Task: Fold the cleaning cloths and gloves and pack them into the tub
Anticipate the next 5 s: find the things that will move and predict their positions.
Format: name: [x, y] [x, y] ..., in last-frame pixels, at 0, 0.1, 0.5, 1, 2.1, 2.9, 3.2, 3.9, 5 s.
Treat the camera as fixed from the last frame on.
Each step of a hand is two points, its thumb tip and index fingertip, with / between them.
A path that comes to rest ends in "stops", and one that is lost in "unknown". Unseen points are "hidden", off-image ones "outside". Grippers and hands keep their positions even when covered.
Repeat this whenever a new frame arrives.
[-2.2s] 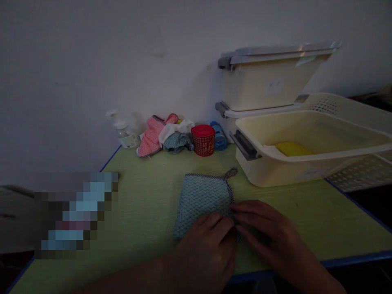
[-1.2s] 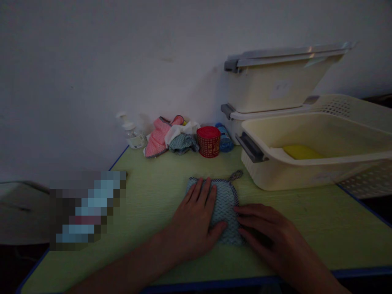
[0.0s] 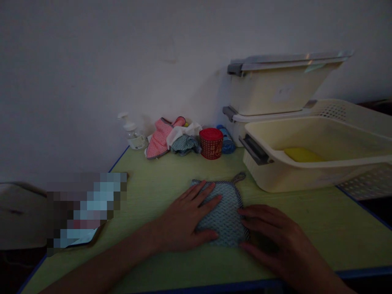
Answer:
left hand: [216, 236]/[222, 196] [216, 236]/[221, 196] [218, 236]/[220, 194] [217, 236]/[215, 194] [210, 217]/[209, 190] [241, 232]/[248, 227] [223, 230]/[230, 226] [232, 209]/[230, 206] [227, 228]/[234, 215]
right hand: [244, 234]/[240, 226] [245, 229]/[239, 221] [219, 220]/[215, 188] [233, 238]/[226, 187] [231, 240]/[227, 188] [235, 246]/[224, 192] [233, 246]/[227, 188] [234, 245]/[226, 189] [233, 247]/[225, 190]

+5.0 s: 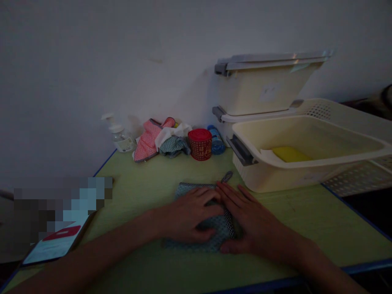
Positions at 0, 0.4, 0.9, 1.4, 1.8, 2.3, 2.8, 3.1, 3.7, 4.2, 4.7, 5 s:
blue-grey textured cleaning cloth with loop: [200, 216] [201, 216] [202, 216] [202, 216] [203, 216] [202, 217] [201, 218] [203, 217] [202, 216] [201, 214] [179, 208] [177, 210]
left hand: [214, 231]/[221, 217] [182, 218]/[183, 222] [202, 242]/[206, 249] [202, 241]/[209, 249] [181, 236]/[187, 246] [209, 204]/[218, 205] [177, 198]/[181, 199] [185, 207]/[190, 199] [207, 230]/[203, 192] [201, 231]/[200, 192] [169, 216]/[176, 179] [177, 195]/[181, 177]
right hand: [220, 251]/[213, 191] [220, 252]/[215, 189] [222, 255]/[215, 189] [222, 255]/[214, 189] [220, 253]/[215, 189] [221, 253]/[213, 190] [220, 253]/[215, 190] [218, 238]/[216, 183] [204, 238]/[203, 195] [206, 241]/[204, 197] [204, 259]/[194, 210] [209, 194]/[201, 196]

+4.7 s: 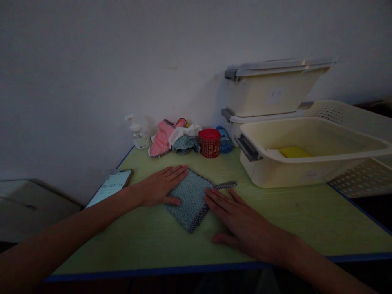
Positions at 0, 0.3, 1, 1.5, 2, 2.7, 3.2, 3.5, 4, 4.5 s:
left hand: [181, 205]/[187, 175] [189, 187]/[192, 172] [208, 208]/[213, 189] [207, 206]/[211, 186] [208, 210]/[208, 201] [202, 199]/[207, 193] [199, 197]/[213, 196] [198, 196]/[211, 194] [194, 188]/[198, 186] [186, 181]/[187, 177]
right hand: [213, 241]/[204, 201] [218, 187]/[210, 188] [220, 180]/[220, 185] [225, 189]/[226, 189] [221, 189]/[221, 189] [220, 188]/[220, 183] [214, 181]/[217, 174] [214, 186]/[215, 178] [213, 189]/[213, 194] [206, 195]/[202, 199]

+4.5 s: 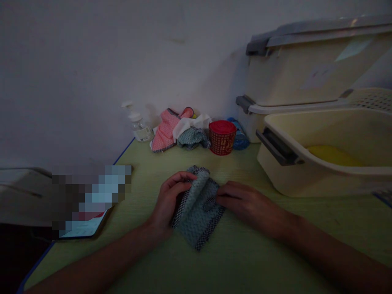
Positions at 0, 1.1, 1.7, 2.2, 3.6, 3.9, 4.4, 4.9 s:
left hand: [195, 185]/[195, 179] [203, 192]/[204, 188] [214, 202]/[224, 192] [218, 211]/[228, 193] [213, 220]/[227, 194] [220, 224]/[226, 193] [229, 232]/[221, 191] [203, 194]/[199, 169]
right hand: [219, 202]/[213, 205] [215, 219]/[199, 212] [232, 195]/[226, 196] [232, 194]/[231, 193] [230, 192]/[227, 192] [228, 191]/[223, 193] [230, 196]/[223, 200] [233, 194]/[222, 197]

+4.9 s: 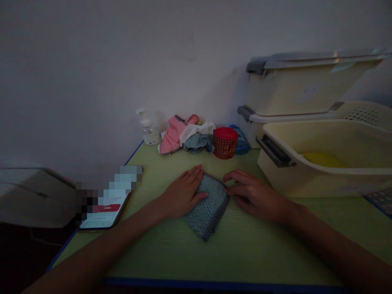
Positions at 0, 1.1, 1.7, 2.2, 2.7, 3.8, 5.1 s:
blue-grey textured cleaning cloth with loop: [202, 202] [201, 202] [215, 172] [212, 179] [213, 180] [216, 185] [214, 178]
left hand: [208, 194]/[204, 172] [203, 193]/[203, 172] [181, 153]/[202, 173] [202, 180]/[202, 182] [201, 180]/[199, 178] unknown
right hand: [235, 195]/[225, 198] [216, 209]/[206, 205] [237, 167]/[236, 174] [228, 174]/[229, 176] [229, 178]/[228, 175] [236, 180]/[234, 174] [227, 187]/[231, 169]

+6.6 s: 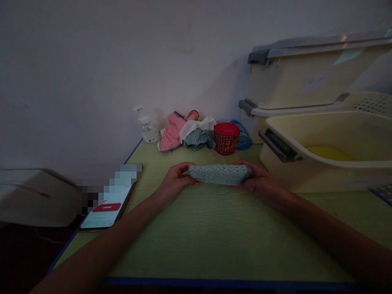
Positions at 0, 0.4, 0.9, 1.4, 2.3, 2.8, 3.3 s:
blue-grey textured cleaning cloth with loop: [219, 174] [218, 172] [216, 165] [217, 164] [219, 172] [218, 168] [216, 169]
left hand: [198, 180]/[197, 170] [197, 179]/[199, 169] [195, 175]/[196, 166] [196, 175]/[191, 161] [197, 187]/[201, 173] [196, 183]/[198, 168] [203, 183]/[202, 172]
right hand: [238, 184]/[232, 168] [234, 184]/[229, 167] [235, 175]/[230, 163] [236, 174]/[232, 164] [241, 181]/[234, 170] [240, 176]/[236, 165] [238, 171]/[237, 163]

